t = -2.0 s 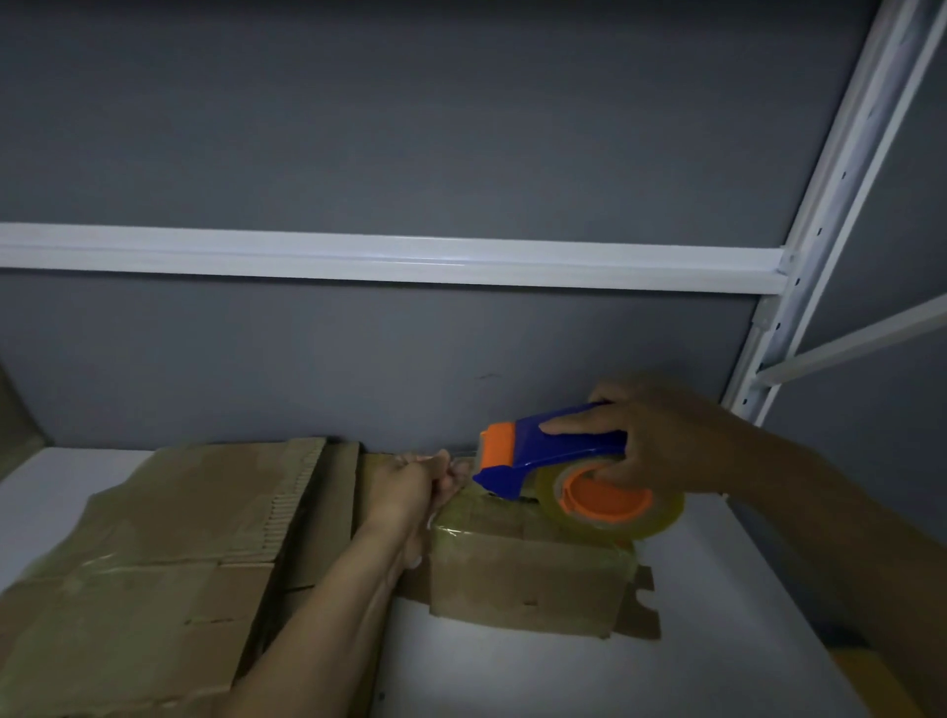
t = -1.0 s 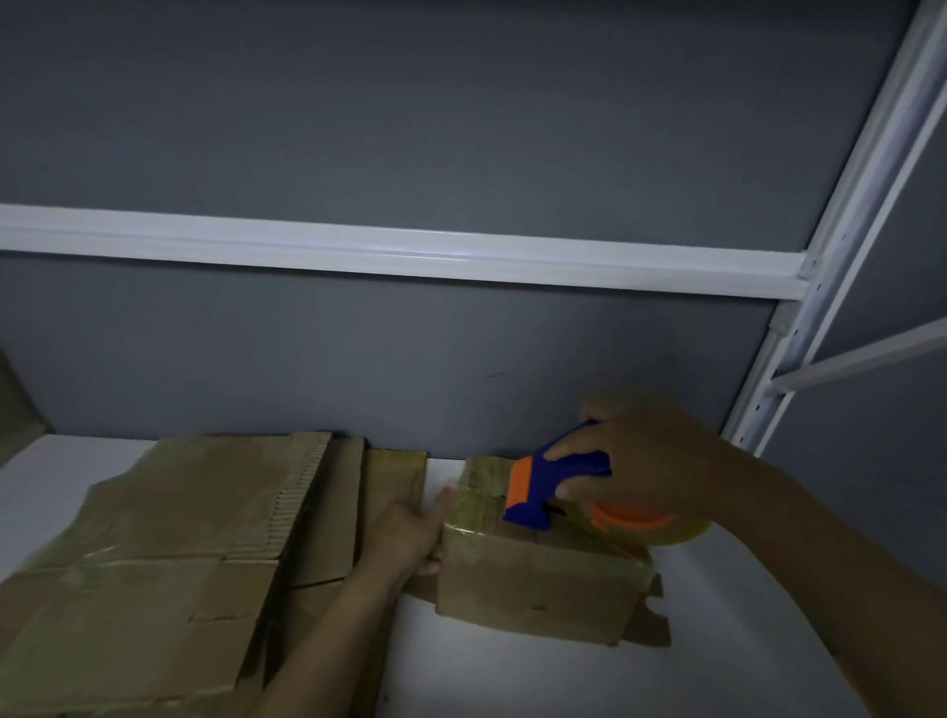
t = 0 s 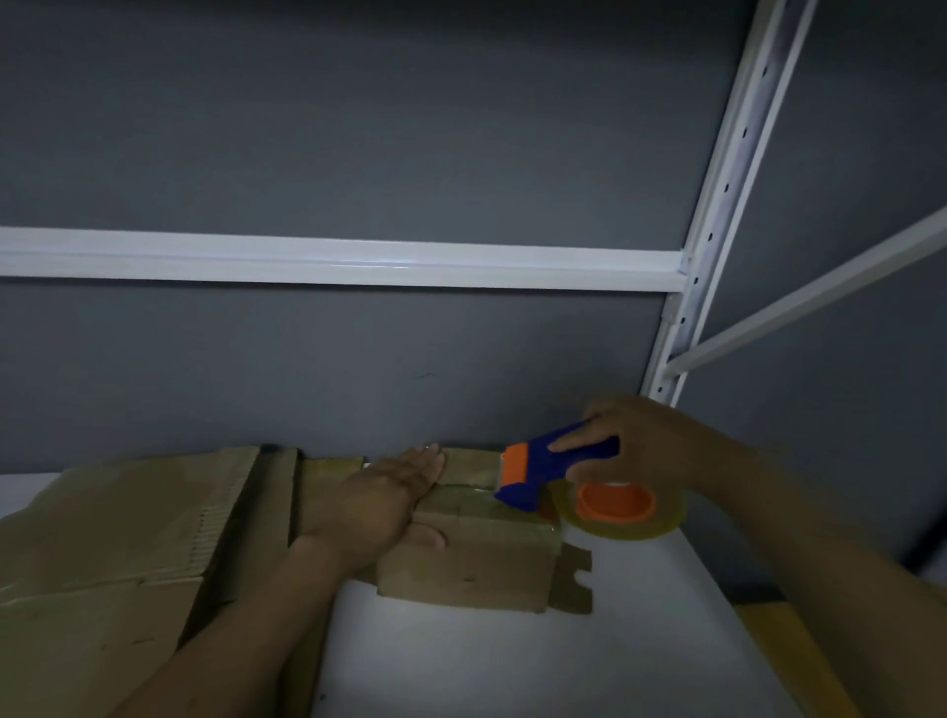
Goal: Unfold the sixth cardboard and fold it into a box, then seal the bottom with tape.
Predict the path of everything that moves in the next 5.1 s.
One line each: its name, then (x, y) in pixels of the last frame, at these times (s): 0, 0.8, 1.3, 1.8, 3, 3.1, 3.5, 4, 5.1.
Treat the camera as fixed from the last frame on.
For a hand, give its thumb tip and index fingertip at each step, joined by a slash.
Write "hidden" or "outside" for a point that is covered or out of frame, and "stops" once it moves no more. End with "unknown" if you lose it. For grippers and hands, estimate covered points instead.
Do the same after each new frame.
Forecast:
small brown cardboard box: (469, 533) (477, 522) (493, 517) (520, 525) (536, 525) (536, 523) (541, 516) (520, 518) (483, 551)
blue and orange tape dispenser with tape roll: (592, 481) (642, 501) (615, 546) (657, 584) (655, 615) stops
left hand: (451, 527)/(422, 493) (489, 515)/(454, 489) (537, 559)/(526, 456) (541, 550)/(534, 459) (559, 547)/(533, 451) (556, 545)/(533, 451) (553, 547)/(539, 452) (531, 551)/(529, 444) (463, 571)/(453, 511)
right hand: (562, 470)/(543, 443) (611, 483)/(602, 455) (593, 537)/(591, 495) (638, 594)/(632, 534) (579, 496)/(573, 508) (559, 488)/(554, 503) (538, 504)/(535, 535) (548, 517)/(535, 519) (521, 492)/(519, 459)

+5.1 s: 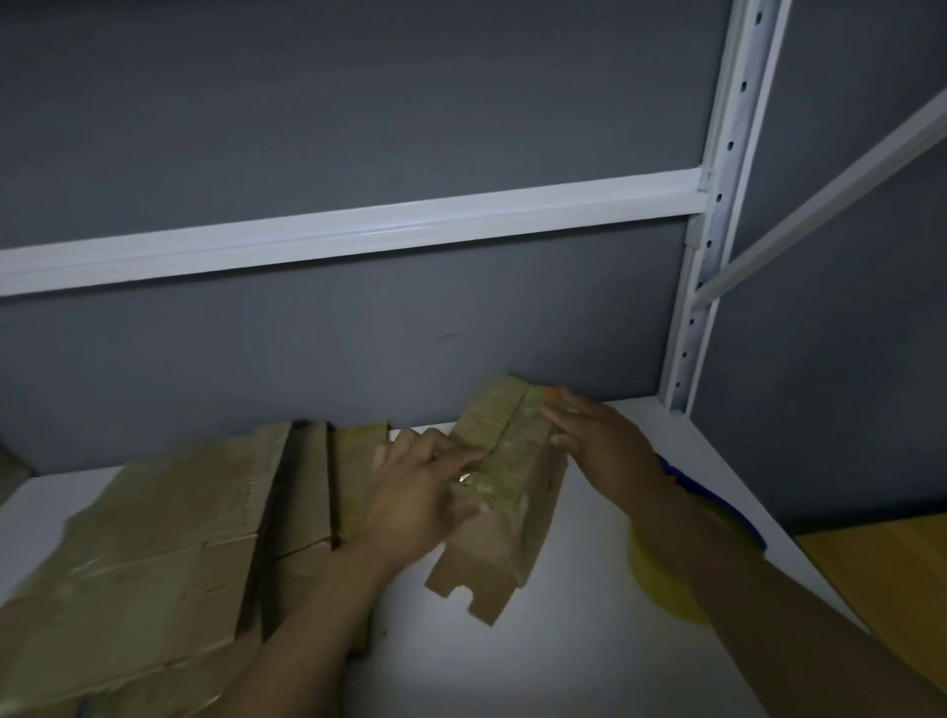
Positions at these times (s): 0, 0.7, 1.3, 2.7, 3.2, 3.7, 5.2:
small brown cardboard box: (503, 481) (552, 493) (552, 493) (489, 463) (501, 467) (513, 463) (502, 469)
blue and orange tape dispenser with tape roll: (692, 540) (669, 501) (642, 439) (607, 488) (647, 500) (629, 515) (661, 547)
left hand: (496, 512)/(484, 459) (616, 479)/(592, 450) (519, 348)/(557, 385) (507, 464)/(476, 414) (528, 532)/(507, 443) (540, 529)/(513, 446) (504, 437)/(499, 406)
right hand: (551, 437)/(546, 406) (701, 495)/(709, 487) (633, 436)/(642, 340) (594, 492)/(567, 431) (635, 518)/(612, 448) (597, 521)/(586, 473) (524, 490)/(531, 502)

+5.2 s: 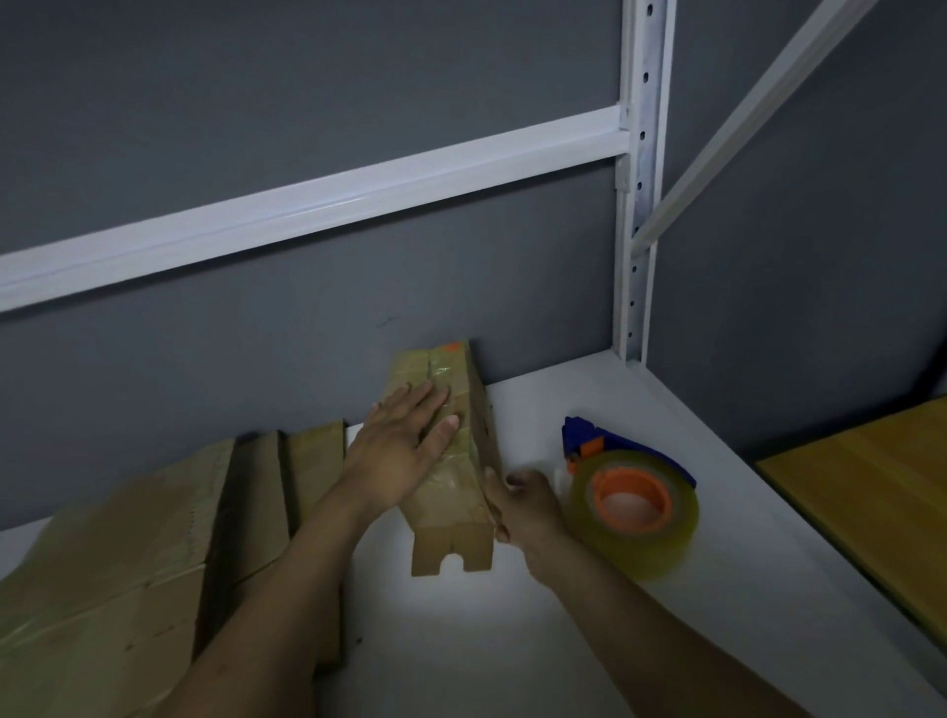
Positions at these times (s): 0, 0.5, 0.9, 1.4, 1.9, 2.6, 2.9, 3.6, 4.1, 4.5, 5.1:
small brown cardboard box: (444, 452) (441, 453) (439, 456) (435, 453) (434, 452) (442, 467) (413, 423) (407, 436) (441, 452) (460, 447) (470, 441)
blue and orange tape dispenser with tape roll: (630, 493) (630, 493) (630, 493) (630, 493) (630, 493) (630, 493) (630, 493) (630, 493) (630, 493) (622, 494) (561, 389)
left hand: (452, 417)/(447, 384) (463, 413)/(452, 385) (387, 464)/(416, 427) (434, 492)/(420, 431) (432, 464)/(423, 437) (407, 386)/(395, 368) (348, 398)/(328, 382) (369, 436)/(372, 431) (440, 464)/(412, 414) (446, 449)/(423, 403) (549, 444)/(504, 367)
right hand: (484, 466)/(494, 476) (471, 439)/(471, 409) (482, 475)/(458, 415) (456, 483)/(458, 430) (450, 455)/(454, 433) (480, 473)/(466, 438) (492, 390)/(482, 378) (474, 405)/(468, 358) (471, 401)/(461, 392) (633, 478)/(635, 463) (572, 378)/(584, 318)

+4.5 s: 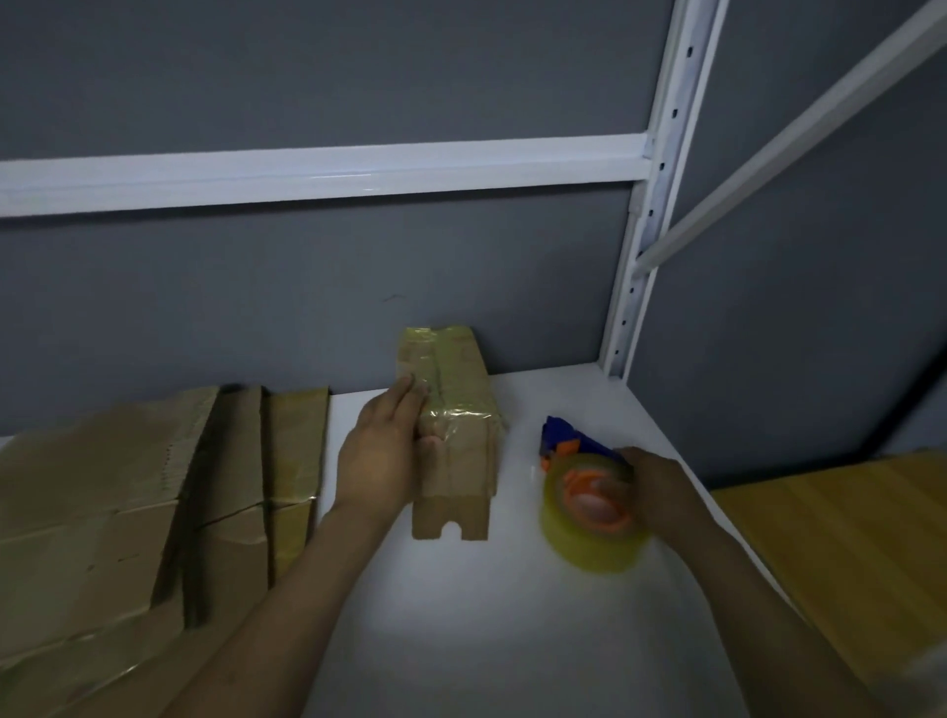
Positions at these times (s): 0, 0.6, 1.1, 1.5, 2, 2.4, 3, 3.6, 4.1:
small brown cardboard box: (450, 425) (470, 414) (470, 414) (470, 414) (470, 414) (470, 414) (462, 411) (441, 422) (417, 419)
blue and orange tape dispenser with tape roll: (592, 493) (571, 374) (543, 382) (587, 384) (601, 383) (583, 388) (562, 393) (585, 420) (518, 453)
left hand: (433, 426)/(418, 380) (537, 432)/(506, 355) (443, 339)/(452, 343) (398, 376)/(402, 381) (423, 399)/(430, 413) (431, 408)/(439, 424) (451, 445)/(441, 378) (423, 450)/(420, 392) (435, 491)/(423, 394)
right hand: (603, 482)/(606, 470) (571, 373)/(589, 321) (536, 394)/(530, 306) (579, 403)/(568, 320) (585, 397)/(559, 337) (571, 403)/(544, 343) (545, 405)/(520, 343) (569, 429)/(549, 366) (508, 464)/(494, 396)

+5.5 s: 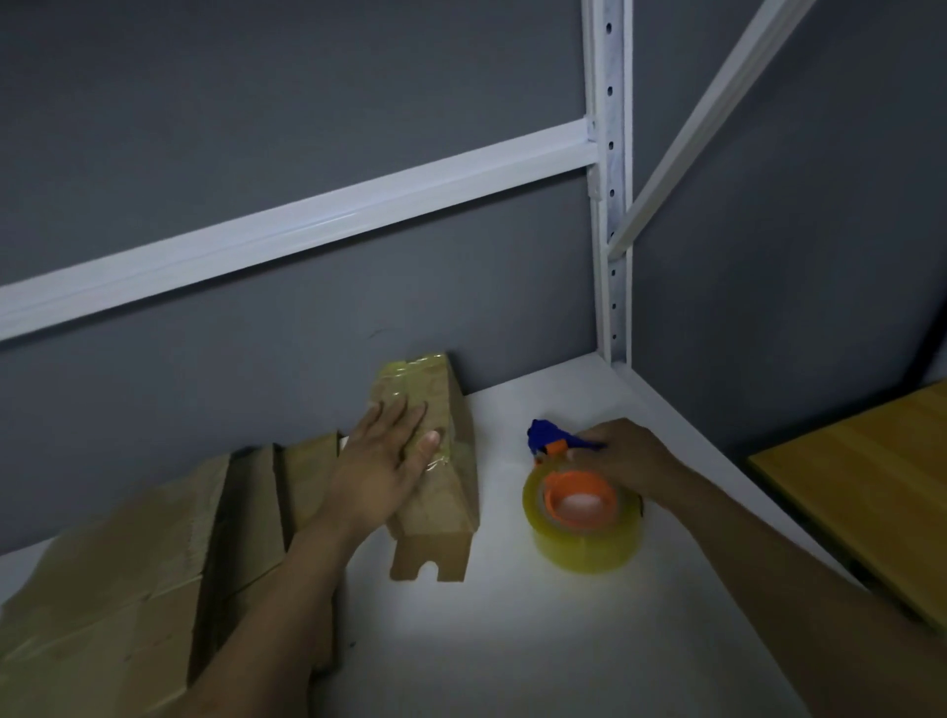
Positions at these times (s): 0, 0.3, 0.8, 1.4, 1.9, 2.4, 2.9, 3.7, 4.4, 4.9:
small brown cardboard box: (428, 459) (427, 457) (418, 461) (412, 457) (423, 462) (418, 459) (425, 468) (416, 459) (410, 460) (403, 448)
left hand: (434, 435)/(419, 396) (430, 437)/(420, 396) (431, 434)/(417, 398) (356, 435)/(384, 424) (396, 483)/(392, 437) (411, 459)/(403, 425) (404, 490)/(407, 435) (383, 415)/(380, 383) (386, 409)/(361, 421) (362, 457)/(323, 463)
right hand: (565, 457)/(576, 464) (457, 440)/(458, 448) (454, 472)/(458, 488) (447, 443)/(435, 410) (457, 473)/(444, 413) (417, 459)/(440, 431) (450, 446)/(437, 431) unknown

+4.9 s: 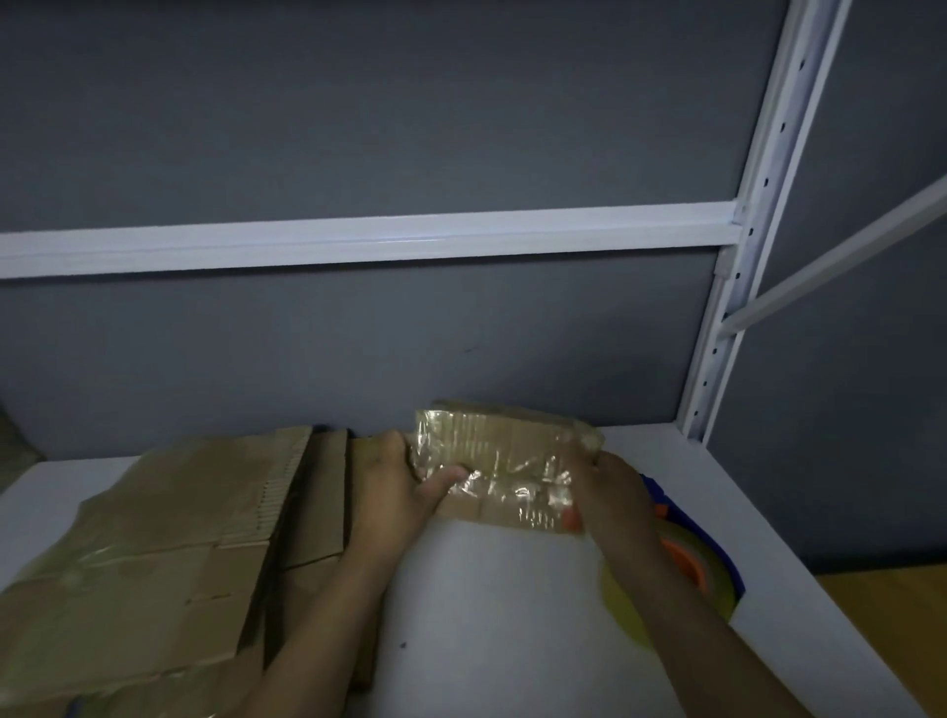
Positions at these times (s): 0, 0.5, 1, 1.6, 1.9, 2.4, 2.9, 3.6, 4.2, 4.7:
small brown cardboard box: (503, 466) (498, 462) (511, 503) (510, 501) (507, 489) (517, 477) (443, 416) outside outside outside
left hand: (461, 465)/(422, 459) (455, 506)/(430, 466) (466, 510)/(446, 453) (438, 417)/(444, 428) (473, 420)/(441, 399) (505, 494)/(441, 420) (414, 440)/(344, 361) outside outside outside
right hand: (570, 431)/(570, 482) (562, 500)/(575, 447) (599, 447)/(593, 429) (598, 447)/(588, 406) (588, 434)/(583, 402) (544, 470)/(580, 412) (503, 386)/(519, 342) outside outside outside

